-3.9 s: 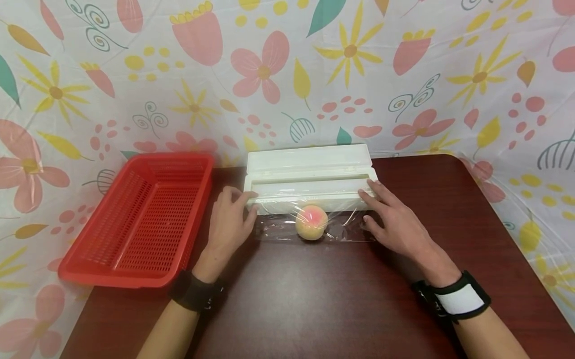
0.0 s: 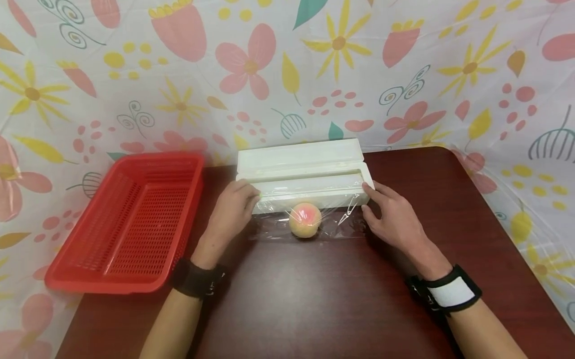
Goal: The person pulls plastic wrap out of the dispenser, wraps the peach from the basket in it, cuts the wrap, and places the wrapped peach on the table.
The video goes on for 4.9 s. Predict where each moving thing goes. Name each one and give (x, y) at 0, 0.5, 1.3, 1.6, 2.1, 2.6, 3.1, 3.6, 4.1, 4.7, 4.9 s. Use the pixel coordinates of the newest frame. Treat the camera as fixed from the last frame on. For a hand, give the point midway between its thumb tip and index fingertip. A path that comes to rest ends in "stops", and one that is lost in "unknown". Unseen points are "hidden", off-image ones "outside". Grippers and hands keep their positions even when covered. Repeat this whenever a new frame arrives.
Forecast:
left hand: (267, 197) (271, 196) (274, 196) (275, 196) (276, 196) (277, 195) (289, 194) (299, 193) (303, 193) stops

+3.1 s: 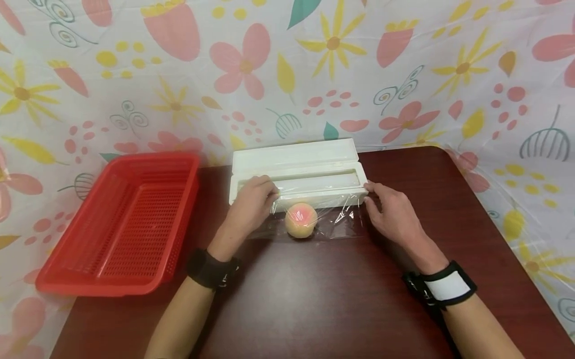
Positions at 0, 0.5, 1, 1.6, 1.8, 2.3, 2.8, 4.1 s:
left hand: (285, 195) (294, 193) (298, 193) (301, 192) (302, 192) (304, 192) (306, 192) (312, 192)

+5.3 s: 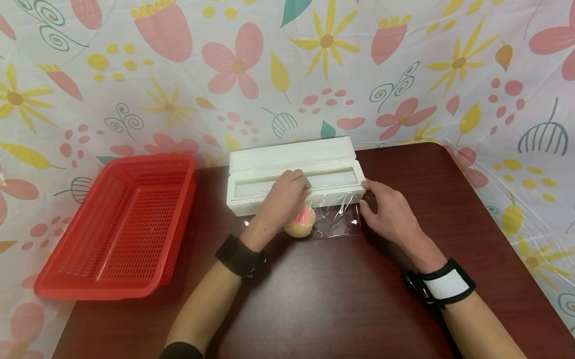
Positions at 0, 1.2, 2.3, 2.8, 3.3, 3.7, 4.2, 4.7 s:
left hand: (318, 190) (325, 189) (332, 189) (336, 189) (339, 188) (340, 188) (343, 186) (346, 186)

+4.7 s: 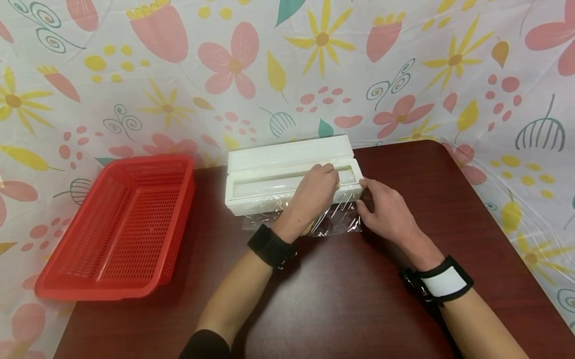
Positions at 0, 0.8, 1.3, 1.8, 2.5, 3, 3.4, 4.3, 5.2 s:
left hand: (344, 184) (351, 184) (355, 184) (358, 182) (361, 182) (363, 182) (365, 183) stops

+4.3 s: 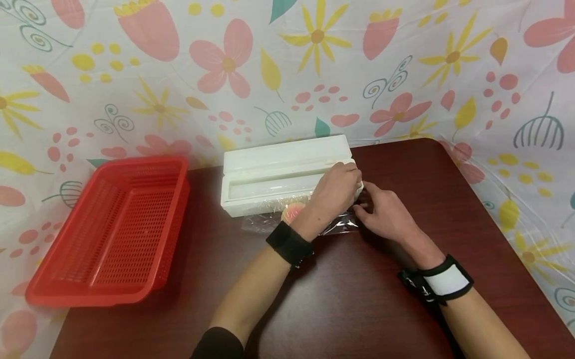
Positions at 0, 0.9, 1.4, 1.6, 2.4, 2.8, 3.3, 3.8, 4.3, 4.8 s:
yellow and pink peach: (292, 213) (292, 213) (292, 213) (292, 213) (292, 213) (292, 213) (292, 213) (292, 213) (292, 213) (288, 228)
clear plastic wrap sheet: (339, 224) (339, 224) (339, 224) (339, 224) (339, 224) (339, 224) (296, 219) (294, 220) (294, 222) (296, 225)
left hand: (366, 183) (366, 185) (349, 193) (328, 197) (298, 197) (294, 196) (290, 197) (288, 197) (295, 201) (304, 210)
right hand: (366, 194) (366, 194) (366, 194) (365, 194) (365, 195) (364, 194) (363, 194) (363, 194) (367, 189) (338, 200)

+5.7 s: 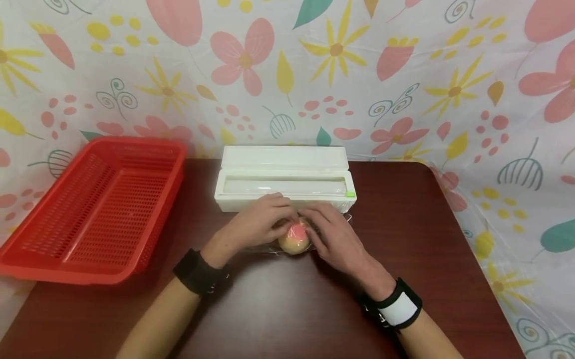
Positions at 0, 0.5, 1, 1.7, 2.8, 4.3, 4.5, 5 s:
left hand: (302, 225) (301, 225) (299, 225) (294, 227) (291, 230) (312, 240) (309, 242) (307, 244)
right hand: (310, 221) (321, 220) (323, 223) (325, 231) (323, 235) (312, 229) (306, 238) (308, 241)

